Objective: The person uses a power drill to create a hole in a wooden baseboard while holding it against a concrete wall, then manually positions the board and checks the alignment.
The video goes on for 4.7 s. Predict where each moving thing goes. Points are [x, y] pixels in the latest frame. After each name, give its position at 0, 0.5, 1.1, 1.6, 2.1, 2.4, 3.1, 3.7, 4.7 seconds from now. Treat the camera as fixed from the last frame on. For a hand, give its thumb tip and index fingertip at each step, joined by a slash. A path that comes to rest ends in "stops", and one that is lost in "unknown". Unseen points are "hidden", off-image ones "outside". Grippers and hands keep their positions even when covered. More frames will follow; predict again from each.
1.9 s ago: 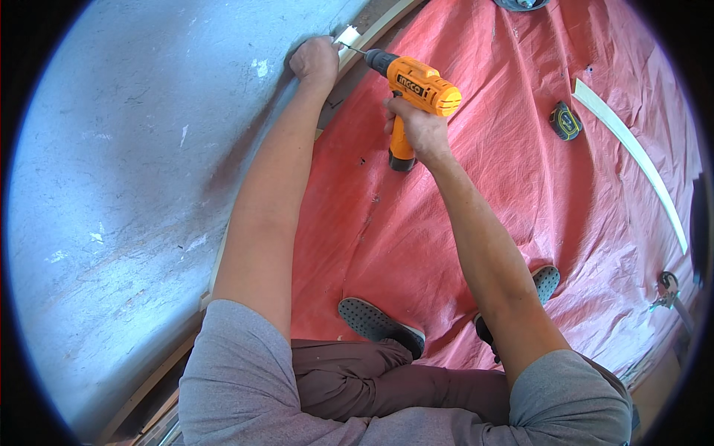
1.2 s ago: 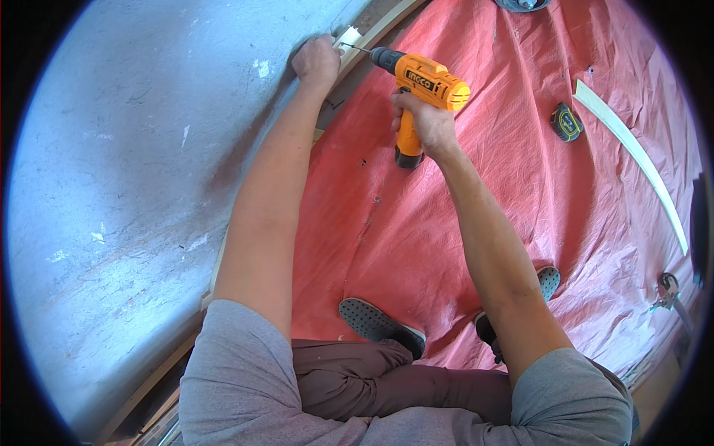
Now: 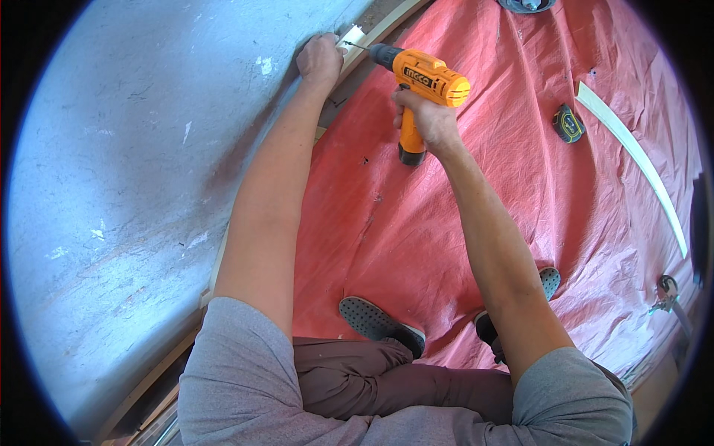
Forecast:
orange cordless drill: [423, 77] [420, 77] [422, 77] [422, 75] [421, 73] [416, 75] [420, 73] [418, 74] [441, 87]
right hand: [396, 96]/[398, 94] [395, 97]/[397, 96] [397, 95]/[398, 94] [396, 94]/[399, 93] [396, 93]/[399, 93] [393, 95]/[396, 97] [395, 93]/[399, 94] [396, 94]/[398, 96] [413, 100]/[413, 96]

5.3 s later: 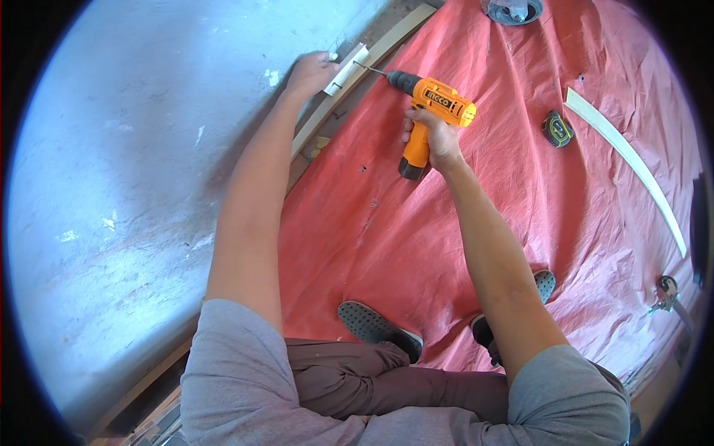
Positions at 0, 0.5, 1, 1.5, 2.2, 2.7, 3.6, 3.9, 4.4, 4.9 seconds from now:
orange cordless drill: [436, 101] [431, 96] [457, 88] [436, 95] [436, 101] [436, 93] [397, 130] [405, 210] [492, 240] [552, 147]
long wooden baseboard with attached block: [330, 103] [330, 103] [356, 84] [332, 98] [323, 102] [322, 109] stops
left hand: [334, 67]/[327, 57] [311, 128]/[308, 111] [294, 158]/[290, 145] [292, 160]/[282, 149] [295, 157]/[282, 152] [295, 186]/[279, 172] [343, 313]/[340, 309] [338, 309]/[336, 305] [330, 306]/[330, 303] [319, 304]/[320, 303]
right hand: [407, 111]/[407, 107] [409, 110]/[410, 106] [426, 104]/[427, 100] [413, 109]/[415, 105] [410, 113]/[410, 111] [413, 106]/[415, 103] [411, 138]/[408, 120] [421, 198]/[416, 181] [519, 242]/[521, 218] [576, 185]/[576, 148]

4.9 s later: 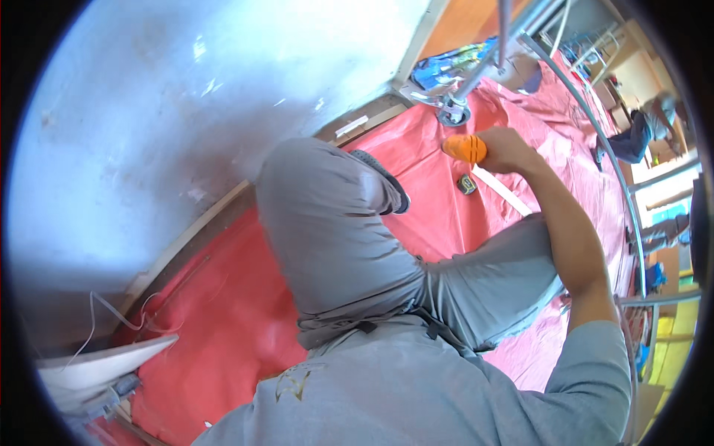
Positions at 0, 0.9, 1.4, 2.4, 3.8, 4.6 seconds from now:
orange cordless drill: [465, 148] [506, 132] [449, 85] [401, 130] [395, 144] [395, 145]
left hand: [261, 317]/[259, 320] [249, 306]/[249, 313] [246, 234]/[243, 247] [327, 150]/[311, 154] [335, 135]/[314, 150] [334, 135]/[316, 148]
right hand: [475, 159]/[474, 149] [504, 150]/[503, 130] [453, 105]/[447, 88] [388, 132]/[385, 133] [382, 150]/[382, 147] [380, 152]/[381, 149]

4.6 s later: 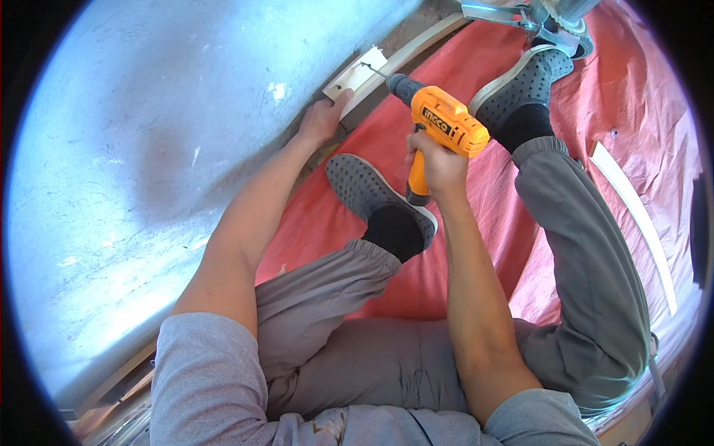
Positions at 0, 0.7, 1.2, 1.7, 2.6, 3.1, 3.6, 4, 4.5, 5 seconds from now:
orange cordless drill: [442, 119] [438, 117] [440, 119] [435, 104] [431, 103] [425, 101] [427, 110] [450, 123] [449, 126] [440, 119]
left hand: [349, 95]/[336, 110] [346, 93]/[333, 114] [347, 92]/[333, 114] [350, 98]/[335, 112] [346, 94]/[330, 113] [346, 95]/[329, 114] [342, 94]/[325, 115] [341, 97]/[321, 111] [351, 104]/[339, 94] [340, 100]/[327, 97]
right hand: [411, 139]/[414, 130] [411, 136]/[414, 126] [412, 137]/[413, 128] [418, 126]/[419, 120] [419, 124]/[418, 113] [415, 121]/[417, 108] [412, 127]/[415, 118] [430, 137]/[429, 125] [426, 139]/[423, 131] [421, 134]/[419, 126]

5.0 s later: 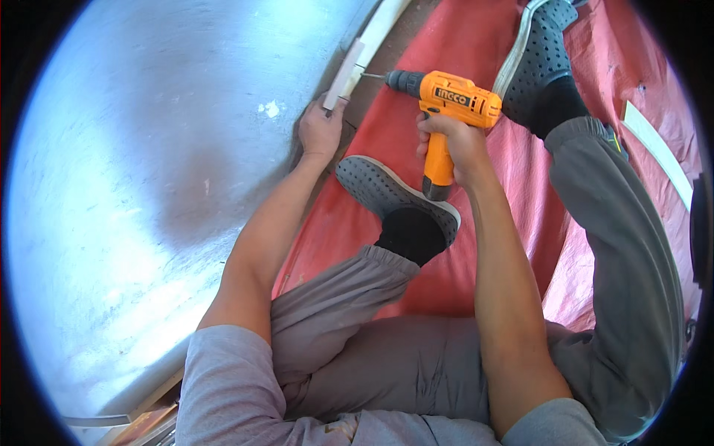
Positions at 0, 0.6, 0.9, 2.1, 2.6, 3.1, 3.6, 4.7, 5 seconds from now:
orange cordless drill: [451, 99] [453, 95] [457, 83] [419, 64] stops
long wooden baseboard with attached block: [338, 103] [334, 102] [333, 100] [329, 103] [318, 109] [324, 112] [325, 111] [327, 106] [328, 106]
left hand: [344, 99]/[332, 98] [337, 102]/[326, 97] [334, 100]/[325, 98] [349, 138]/[342, 135] [305, 113]/[321, 104] [311, 121]/[320, 117] [312, 120]/[319, 114] stops
right hand: [426, 123]/[424, 113] [431, 112]/[439, 113] [443, 107]/[472, 113] [339, 67]/[340, 68] [337, 69]/[336, 71] [340, 67]/[340, 69] stops

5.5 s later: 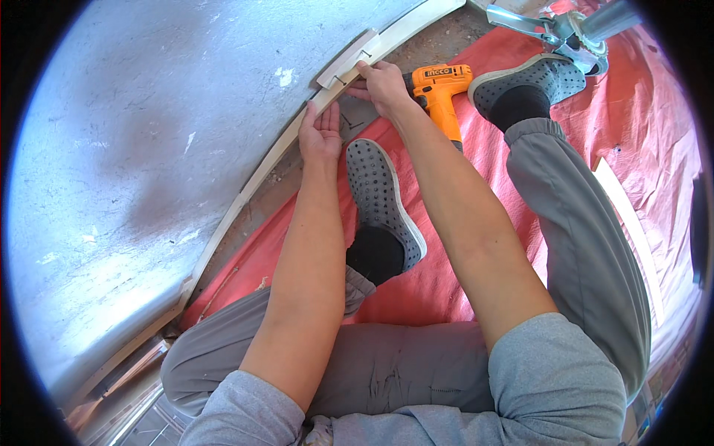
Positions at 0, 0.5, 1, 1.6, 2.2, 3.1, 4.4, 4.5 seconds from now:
orange cordless drill: [437, 83] [437, 83] [437, 83] [437, 83] [437, 83] [456, 38] [455, 122] [457, 123]
right hand: [360, 62]/[354, 65] [358, 61]/[354, 66] [363, 60]/[361, 64] [368, 58]/[366, 64] [390, 68]/[401, 63] [446, 96]/[475, 82] [428, 125]/[427, 116] [427, 126]/[426, 115]

